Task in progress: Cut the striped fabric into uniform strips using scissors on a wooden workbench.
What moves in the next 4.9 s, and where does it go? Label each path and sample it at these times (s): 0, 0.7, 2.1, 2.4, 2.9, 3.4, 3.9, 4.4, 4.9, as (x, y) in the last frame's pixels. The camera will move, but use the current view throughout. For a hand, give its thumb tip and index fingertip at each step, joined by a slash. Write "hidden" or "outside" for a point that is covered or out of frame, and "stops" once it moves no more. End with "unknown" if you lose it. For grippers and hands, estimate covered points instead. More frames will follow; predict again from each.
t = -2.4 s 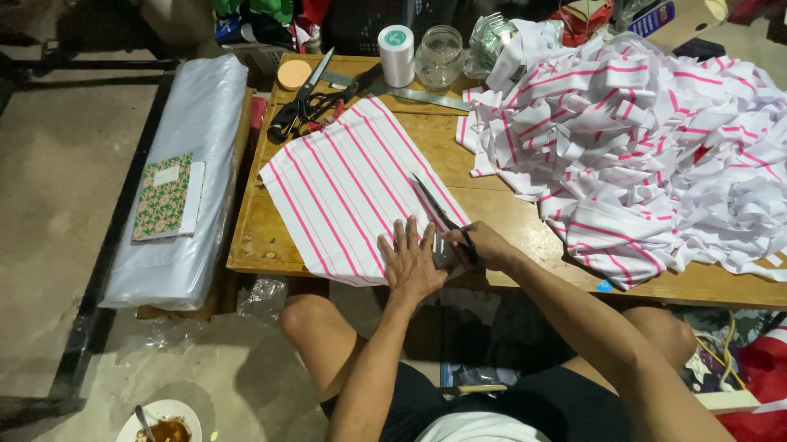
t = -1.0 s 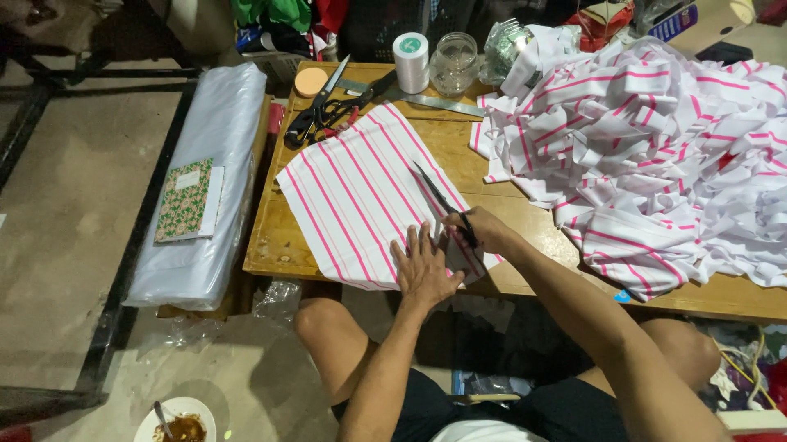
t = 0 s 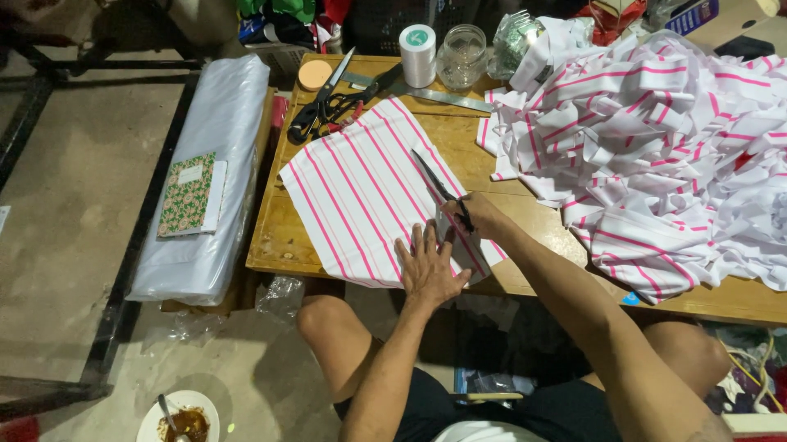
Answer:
black-handled tailor's scissors: (446, 196) (439, 187) (514, 265) (504, 254) (499, 253) (491, 245) (481, 234) (475, 224) (469, 218)
pink-striped white fabric panel: (379, 194) (379, 194) (419, 238) stops
left hand: (470, 273)/(448, 246) (463, 277)/(448, 243) (439, 237)/(415, 205) (438, 237)/(414, 205) (438, 240)/(416, 206) stops
right hand: (442, 206)/(451, 214) (434, 196)/(444, 205) (495, 271)/(509, 284) (483, 259)/(499, 272) (484, 259)/(499, 271) (479, 252)/(493, 262) (470, 238)/(482, 248) (459, 228)/(471, 238) (454, 222)/(468, 234)

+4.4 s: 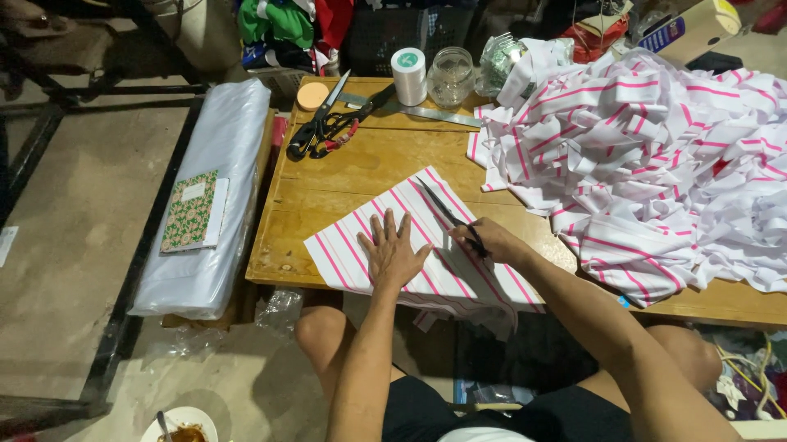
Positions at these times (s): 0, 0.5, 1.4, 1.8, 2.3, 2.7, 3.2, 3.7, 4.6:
black-handled tailor's scissors: (457, 223) (451, 218) (449, 215) (446, 209) (498, 208) (504, 211) (526, 231) stops
narrow pink-striped fabric strip: hidden hidden hidden hidden (478, 234) (478, 234) (471, 232) (522, 184) (630, 105)
left hand: (429, 247)/(406, 215) (429, 248)/(407, 216) (429, 248)/(406, 216) (430, 248)/(407, 216) (428, 248)/(406, 216) (430, 247)/(407, 217) (424, 242)/(403, 212) (423, 242)/(402, 212) (421, 231)/(401, 203)
right hand: (449, 233)/(461, 243) (444, 227)/(458, 239) (443, 225)/(456, 232) (440, 220)/(452, 227) (508, 229)/(507, 225) (521, 243)/(525, 235) (499, 282)/(488, 257) (544, 168)/(541, 166) (484, 305)/(474, 283)

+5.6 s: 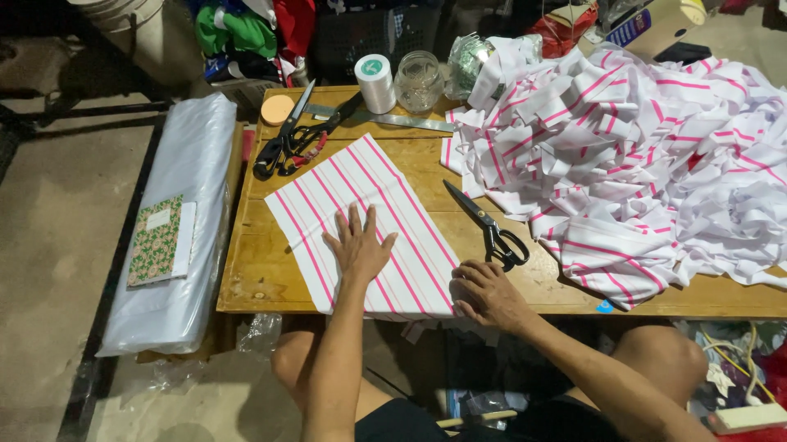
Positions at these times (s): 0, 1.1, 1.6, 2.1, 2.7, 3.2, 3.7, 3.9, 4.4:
black-handled tailor's scissors: (487, 225) (482, 220) (482, 263) (502, 357) (482, 350) (476, 344) (478, 344) (471, 332) (471, 332)
left hand: (394, 236)/(371, 209) (422, 269)/(400, 239) (421, 269)/(398, 242) (422, 269)/(399, 240) (424, 271)/(399, 241) (427, 272)/(400, 241) (432, 275)/(402, 242) (433, 279)/(405, 245) (437, 283)/(406, 246)
right hand: (456, 304)/(456, 282) (492, 255)/(497, 231) (493, 291)/(489, 287) (508, 365)/(526, 387) (479, 354)/(497, 371) (473, 351)/(488, 365) (475, 352)/(493, 365) (465, 340)/(482, 353) (466, 341)/(482, 353)

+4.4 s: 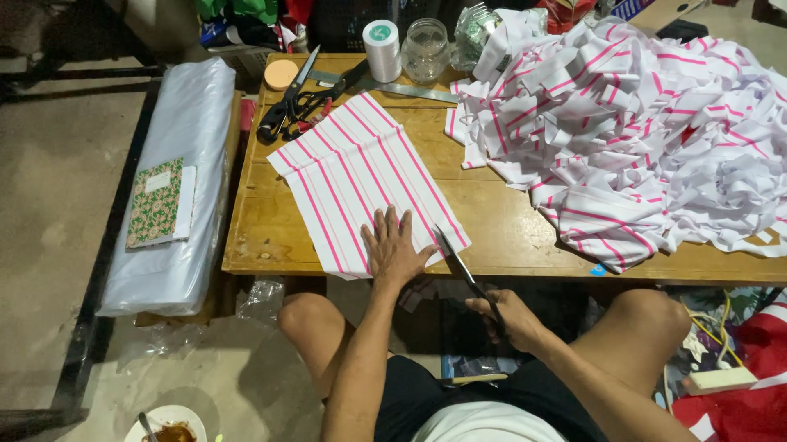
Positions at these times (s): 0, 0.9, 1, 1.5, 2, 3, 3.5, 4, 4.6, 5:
black-handled tailor's scissors: (473, 285) (463, 272) (463, 271) (458, 265) (453, 260) (442, 241) (439, 234) (434, 228) (429, 217) (427, 215)
left hand: (438, 248)/(408, 213) (443, 254)/(410, 217) (442, 254)/(410, 216) (444, 259)/(412, 220) (446, 270)/(415, 226) (424, 288)/(419, 235) (421, 293)/(420, 236) (426, 296)/(422, 239) (422, 293)/(420, 249) (428, 293)/(423, 264)
right hand: (465, 301)/(479, 313) (455, 286)/(469, 297) (457, 286)/(469, 297) (454, 278)/(462, 288) (445, 271)/(458, 282) (432, 252)/(447, 264) (430, 243)/(442, 257) (423, 238)/(434, 257) (420, 224)/(431, 240) (423, 229)/(433, 240)

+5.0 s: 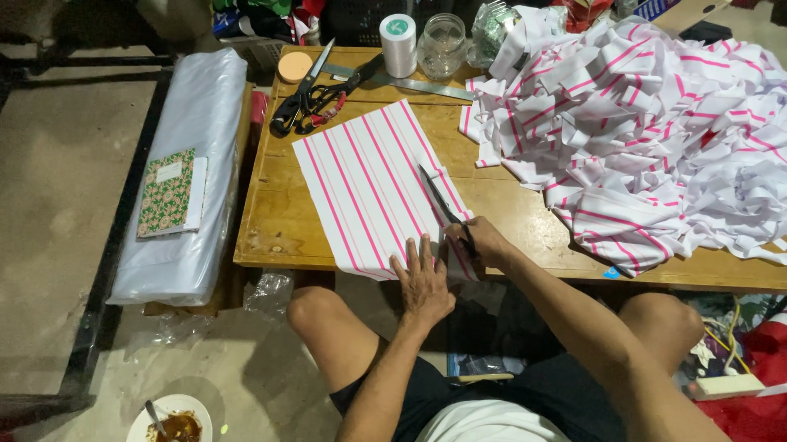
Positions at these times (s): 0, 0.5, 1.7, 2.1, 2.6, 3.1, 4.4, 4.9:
black-handled tailor's scissors: (449, 216) (454, 222) (449, 209) (443, 202) (439, 190) (433, 175) (421, 159) (418, 148)
left hand: (446, 295)/(442, 265) (416, 227)/(388, 197) stops
right hand: (444, 230)/(454, 241) (441, 232)/(454, 249) (444, 225)/(459, 238) (438, 211)/(447, 224) (430, 199)/(440, 214) (425, 182)/(436, 198) (418, 171)/(427, 180) (410, 155)/(422, 168)

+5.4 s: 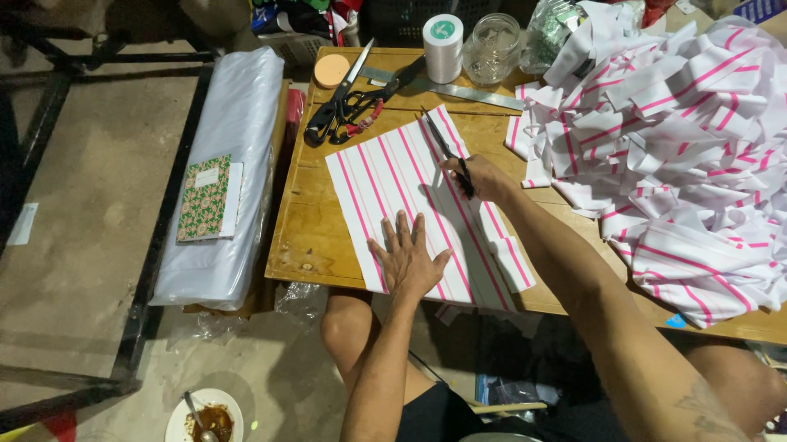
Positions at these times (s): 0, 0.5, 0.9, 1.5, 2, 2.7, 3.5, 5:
black-handled tailor's scissors: (449, 156) (458, 150) (534, 212) (549, 224) (547, 221) (546, 234) (552, 226) (554, 223)
pink-striped white fabric panel: (421, 209) (421, 209) (405, 221) (401, 234) (401, 233) (401, 233) (455, 240) (432, 211)
narrow pink-striped fabric strip: hidden (489, 216) (489, 216) (485, 233) (492, 230) (708, 103) (733, 95) (733, 95)
left hand: (450, 252)/(420, 216) (450, 252)/(421, 217) (431, 243)/(403, 212) (485, 231)/(460, 176) (482, 247)/(474, 205) (658, 151)/(669, 100) (506, 265)/(478, 217) (487, 272)/(462, 237)
right hand: (440, 164)/(453, 177) (447, 163)/(458, 174) (552, 247)/(555, 243) (549, 264)/(561, 257) (548, 261)/(559, 256) (548, 259)/(559, 264) (553, 264)/(564, 256) (544, 258)/(556, 257)

